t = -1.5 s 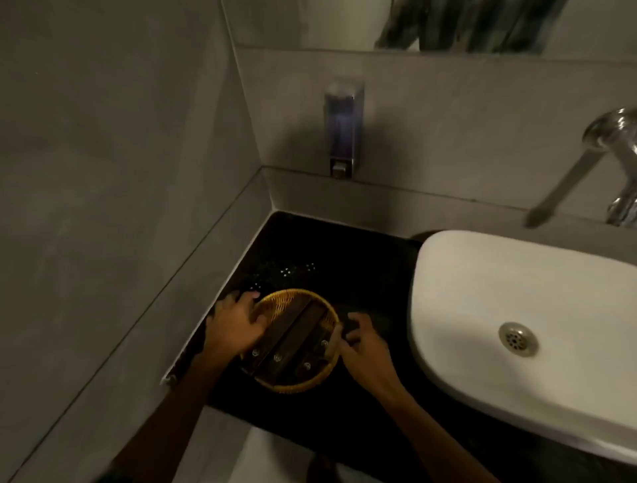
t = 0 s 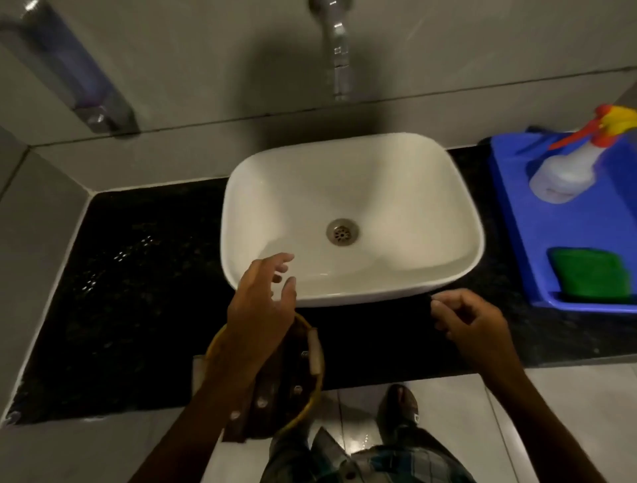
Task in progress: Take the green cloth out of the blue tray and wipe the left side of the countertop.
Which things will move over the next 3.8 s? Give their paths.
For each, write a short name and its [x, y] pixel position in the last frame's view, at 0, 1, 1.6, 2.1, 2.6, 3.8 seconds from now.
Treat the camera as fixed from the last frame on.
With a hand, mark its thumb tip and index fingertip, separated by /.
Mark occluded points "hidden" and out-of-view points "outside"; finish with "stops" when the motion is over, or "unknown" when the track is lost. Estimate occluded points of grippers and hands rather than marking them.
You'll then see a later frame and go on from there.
folded green cloth: [589, 274] outside [254, 454] [76, 440] [127, 345] [119, 265]
left hand: [306, 274]/[304, 254] [605, 266]/[591, 250] [237, 431]/[213, 414] [93, 420]/[84, 410] [90, 366]/[92, 354] [91, 313]/[80, 300]
right hand: [444, 302]/[443, 300] [625, 257]/[613, 249] [277, 413]/[276, 369] [126, 401]/[118, 381] [125, 374]/[141, 341] [123, 289]/[132, 260]

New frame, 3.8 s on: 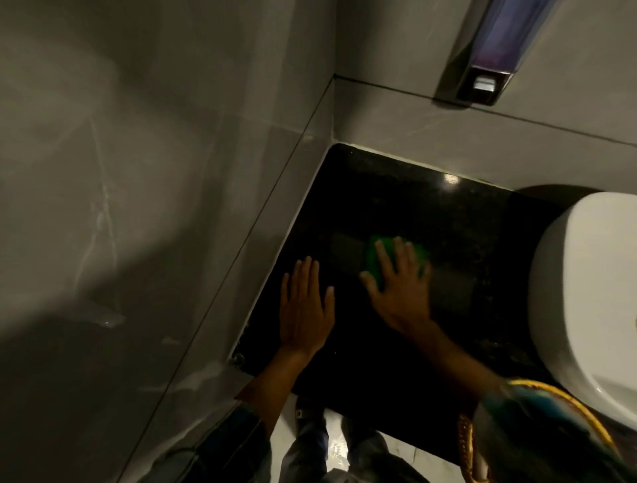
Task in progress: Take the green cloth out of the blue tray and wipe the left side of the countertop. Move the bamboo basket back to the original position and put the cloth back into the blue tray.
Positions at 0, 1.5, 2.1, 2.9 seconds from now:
round bamboo basket with dark boxes: [538, 433] [555, 479] [448, 373] [381, 335]
folded green cloth: [395, 261] [405, 231] [405, 231] [410, 227]
left hand: [329, 290]/[313, 266] [506, 428]/[497, 394] [399, 326]/[399, 305] [400, 224]/[386, 218]
right hand: [363, 276]/[375, 246] outside [513, 386]/[521, 363] [504, 422]/[527, 395]

